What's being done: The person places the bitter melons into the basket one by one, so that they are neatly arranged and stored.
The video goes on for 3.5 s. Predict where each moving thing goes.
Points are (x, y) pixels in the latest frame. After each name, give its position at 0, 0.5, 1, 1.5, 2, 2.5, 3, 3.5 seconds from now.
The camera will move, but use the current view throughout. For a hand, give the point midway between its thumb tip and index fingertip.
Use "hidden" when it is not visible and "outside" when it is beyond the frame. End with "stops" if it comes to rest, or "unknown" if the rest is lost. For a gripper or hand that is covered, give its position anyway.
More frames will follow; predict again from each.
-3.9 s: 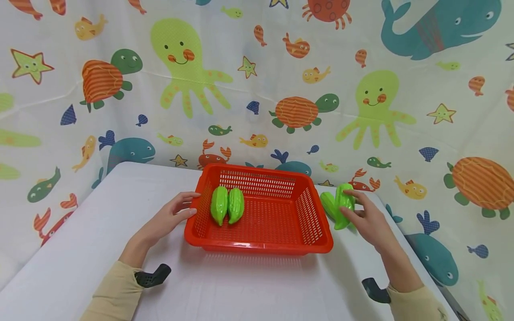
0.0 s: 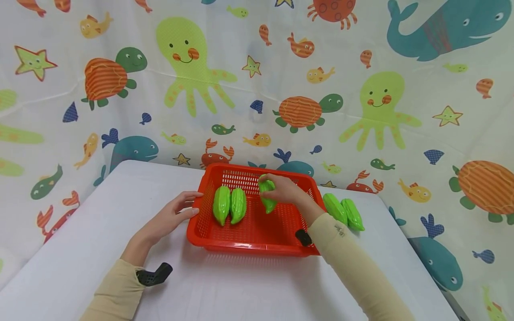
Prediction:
green bitter melon: (267, 195) (260, 200) (256, 204) (254, 207) stops
right hand: (255, 190) (248, 196) (243, 200) stops

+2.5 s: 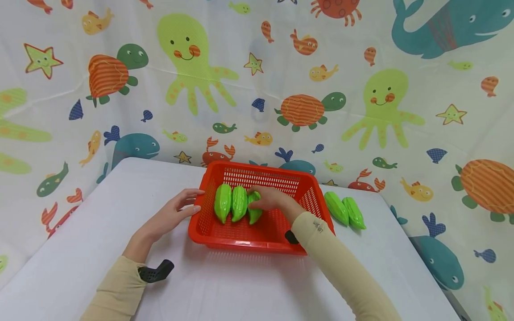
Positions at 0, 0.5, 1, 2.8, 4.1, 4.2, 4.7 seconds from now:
right hand: (243, 202) (243, 202) (243, 202) (243, 200) (244, 196) (245, 195) (259, 183)

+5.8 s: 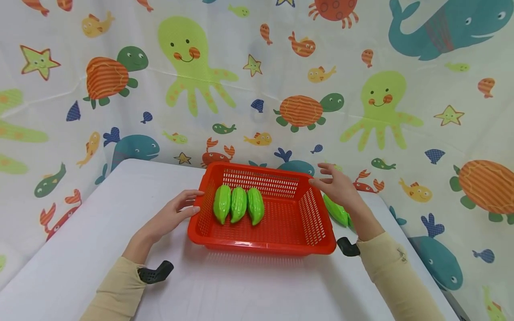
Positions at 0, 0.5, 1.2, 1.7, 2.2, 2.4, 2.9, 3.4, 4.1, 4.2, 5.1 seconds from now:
green bitter melon: (351, 220) (351, 220) (351, 220) (351, 220) (351, 214) (352, 213) (352, 213) (355, 209) (338, 184) (336, 183) (308, 180)
right hand: (310, 173) (327, 181) (341, 195) (346, 204) (346, 208) (346, 209) (344, 210) (347, 203) (331, 179) (329, 177) (301, 174)

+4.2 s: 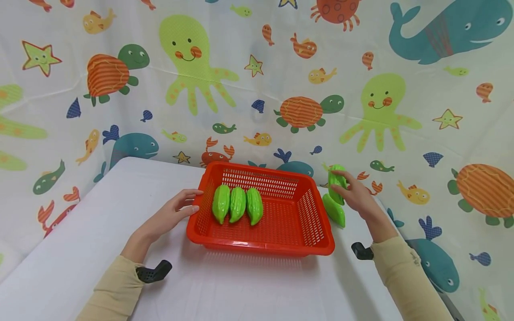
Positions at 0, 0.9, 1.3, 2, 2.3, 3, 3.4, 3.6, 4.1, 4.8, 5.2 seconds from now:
green bitter melon: (337, 184) (310, 181) (299, 181) (286, 188) (281, 194) (272, 204) (270, 207) stops
right hand: (328, 179) (301, 175) (289, 175) (275, 184) (269, 190) (260, 202) (258, 205) (256, 205) (256, 205) (255, 204) (256, 201)

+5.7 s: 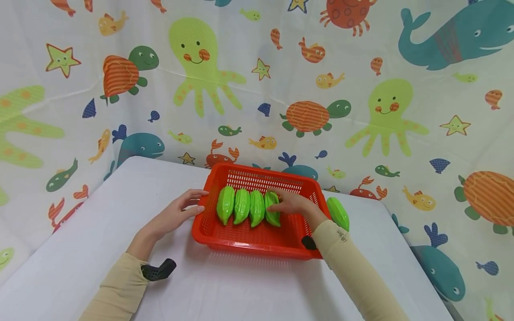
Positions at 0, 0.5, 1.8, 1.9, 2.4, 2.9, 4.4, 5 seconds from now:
right hand: (262, 200) (273, 190) (323, 181) (324, 182) (330, 190) (334, 199) (330, 209) (328, 213)

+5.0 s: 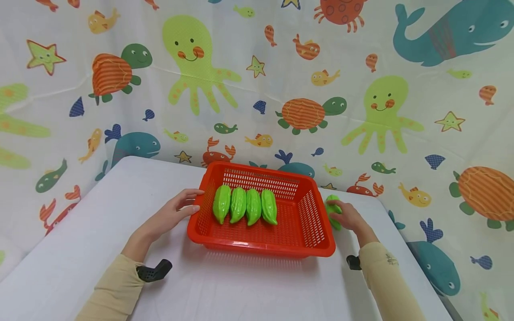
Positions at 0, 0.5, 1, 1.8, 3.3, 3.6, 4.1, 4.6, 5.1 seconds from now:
green bitter melon: (333, 211) (334, 213) (337, 198) (325, 183) (302, 182) (300, 181) (296, 183) (287, 188) (286, 197)
right hand: (325, 210) (326, 209) (329, 192) (318, 177) (294, 176) (292, 176) (287, 179) (278, 183) (277, 192)

